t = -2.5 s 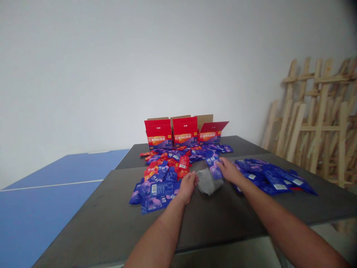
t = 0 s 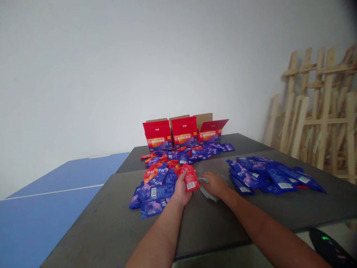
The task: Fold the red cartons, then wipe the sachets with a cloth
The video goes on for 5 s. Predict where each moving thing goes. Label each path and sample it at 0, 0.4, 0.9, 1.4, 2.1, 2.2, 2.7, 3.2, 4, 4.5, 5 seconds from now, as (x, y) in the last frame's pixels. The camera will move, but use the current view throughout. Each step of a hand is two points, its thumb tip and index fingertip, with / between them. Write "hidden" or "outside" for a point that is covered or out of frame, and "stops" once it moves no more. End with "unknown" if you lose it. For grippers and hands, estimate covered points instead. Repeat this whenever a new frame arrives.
grey cloth: (209, 191) (205, 192) (206, 192) (210, 183) (201, 194) (201, 192) (210, 182) (198, 193) (210, 180) (205, 190) (212, 182)
red sachet: (190, 178) (189, 178) (193, 179) (198, 187) (191, 178) (191, 178) (197, 187) (191, 175) (194, 180) (196, 178) (199, 185)
left hand: (187, 170)/(193, 170) (188, 171)/(189, 169) (194, 173)/(195, 171) (201, 178)/(203, 177) (187, 169)/(199, 177) (190, 170)/(201, 178) (197, 174)/(204, 181) (191, 172)/(198, 180) (194, 174)/(194, 171) (196, 174)/(198, 169) (201, 186)/(202, 174)
right hand: (202, 182)/(201, 179) (199, 187)/(196, 184) (198, 187)/(195, 184) (205, 175)/(202, 173) (194, 195)/(191, 191) (195, 192)/(192, 188) (206, 171)/(204, 169) (192, 195)/(189, 191) (208, 169)/(207, 169) (199, 186)/(196, 184) (208, 171)/(206, 170)

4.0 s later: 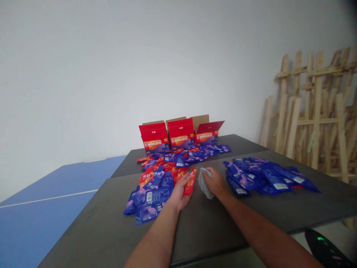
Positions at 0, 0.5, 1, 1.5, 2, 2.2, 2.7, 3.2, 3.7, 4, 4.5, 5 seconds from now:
grey cloth: (205, 184) (200, 195) (207, 185) (196, 197) (201, 187) (206, 184) (192, 199) (204, 188) (200, 193) stops
red sachet: (190, 183) (192, 181) (195, 189) (187, 184) (193, 191) (194, 189) (191, 176) (187, 183) (193, 183) (196, 175) (248, 164) (248, 173)
left hand: (190, 177)/(191, 173) (193, 177)/(194, 172) (198, 189)/(199, 176) (187, 174)/(197, 179) (195, 178)/(200, 185) (194, 178)/(200, 183) (191, 176)/(196, 183) (187, 176)/(193, 177) (192, 177)/(189, 174) (195, 177)/(192, 176) (195, 177)/(194, 177) (197, 181)/(196, 177)
right hand: (204, 171)/(203, 172) (196, 190)/(193, 187) (204, 174)/(202, 172) (193, 192)/(191, 188) (200, 176)/(198, 174) (205, 172)/(204, 171) (189, 198)/(186, 194) (201, 176)/(202, 175) (196, 180)/(196, 184) (200, 175)/(200, 177) (254, 170)/(252, 167) (251, 178)/(258, 178)

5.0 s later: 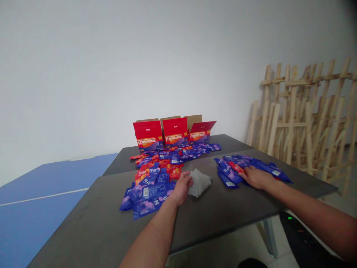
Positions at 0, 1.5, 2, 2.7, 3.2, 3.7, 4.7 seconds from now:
red sachet: (237, 168) (241, 164) (241, 160) stops
purple sachet: hidden hidden hidden (175, 159) (175, 160) (179, 155) (179, 176)
left hand: (192, 177)/(190, 173) (192, 177)/(191, 174) (192, 177)/(190, 174) (193, 178)/(191, 175) (191, 178)/(189, 176) (191, 177)/(187, 175) (172, 167)/(180, 169)
right hand: (239, 173)/(244, 173) (245, 167)/(245, 167) (240, 156)/(245, 166) (215, 158)/(216, 159) (175, 168)/(174, 157) (182, 156)/(181, 152) (190, 179)/(190, 177)

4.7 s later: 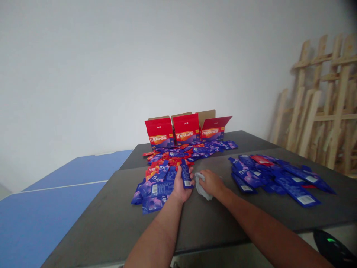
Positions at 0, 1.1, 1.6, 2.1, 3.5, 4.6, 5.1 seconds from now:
grey cloth: (202, 188) (206, 177) (194, 192) (204, 178) (205, 180) (202, 180) (207, 173)
purple sachet: (186, 176) (195, 184) (192, 172) (195, 187) (194, 184) (196, 186) (195, 179)
left hand: (180, 166)/(189, 167) (197, 172)/(200, 178) (190, 169)/(197, 176) (199, 173)/(200, 178) (195, 186)/(200, 172) (197, 173)/(203, 176) (193, 174)/(198, 174)
right hand: (200, 178)/(199, 176) (205, 167)/(203, 165) (192, 189)/(189, 185) (203, 168)/(201, 166) (203, 171)/(201, 168) (200, 170)/(199, 168) (208, 163)/(207, 163)

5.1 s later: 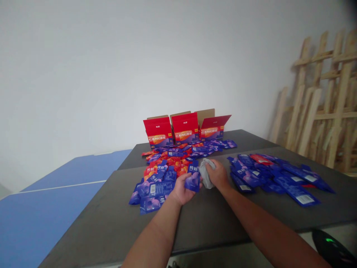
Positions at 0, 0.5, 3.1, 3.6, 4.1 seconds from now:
grey cloth: (206, 173) (200, 183) stops
purple sachet: (164, 188) (164, 188) (164, 188) (172, 180) (181, 170)
left hand: (192, 174)/(197, 174) (194, 173)/(197, 169) (203, 179)/(203, 175) (204, 186)/(203, 175) (191, 169)/(198, 171)
right hand: (208, 163)/(206, 163) (198, 176)/(196, 173) (208, 164)/(208, 166) unknown

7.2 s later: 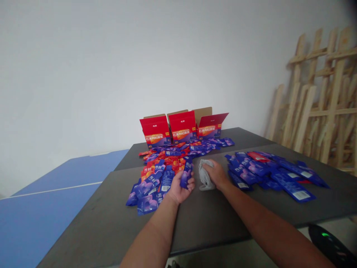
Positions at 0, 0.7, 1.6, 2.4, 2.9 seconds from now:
grey cloth: (205, 175) (202, 180) (197, 182) (189, 193) (202, 176)
purple sachet: (186, 175) (194, 176) (192, 183) (190, 171) (193, 185)
left hand: (186, 170)/(190, 171) (196, 174)/(198, 171) (191, 169)/(199, 176) (191, 171)/(197, 178) (196, 172)/(198, 181)
right hand: (203, 163)/(203, 164) (201, 172)/(198, 169) (197, 175)/(193, 171) (190, 186)/(186, 183) (203, 164)/(202, 163)

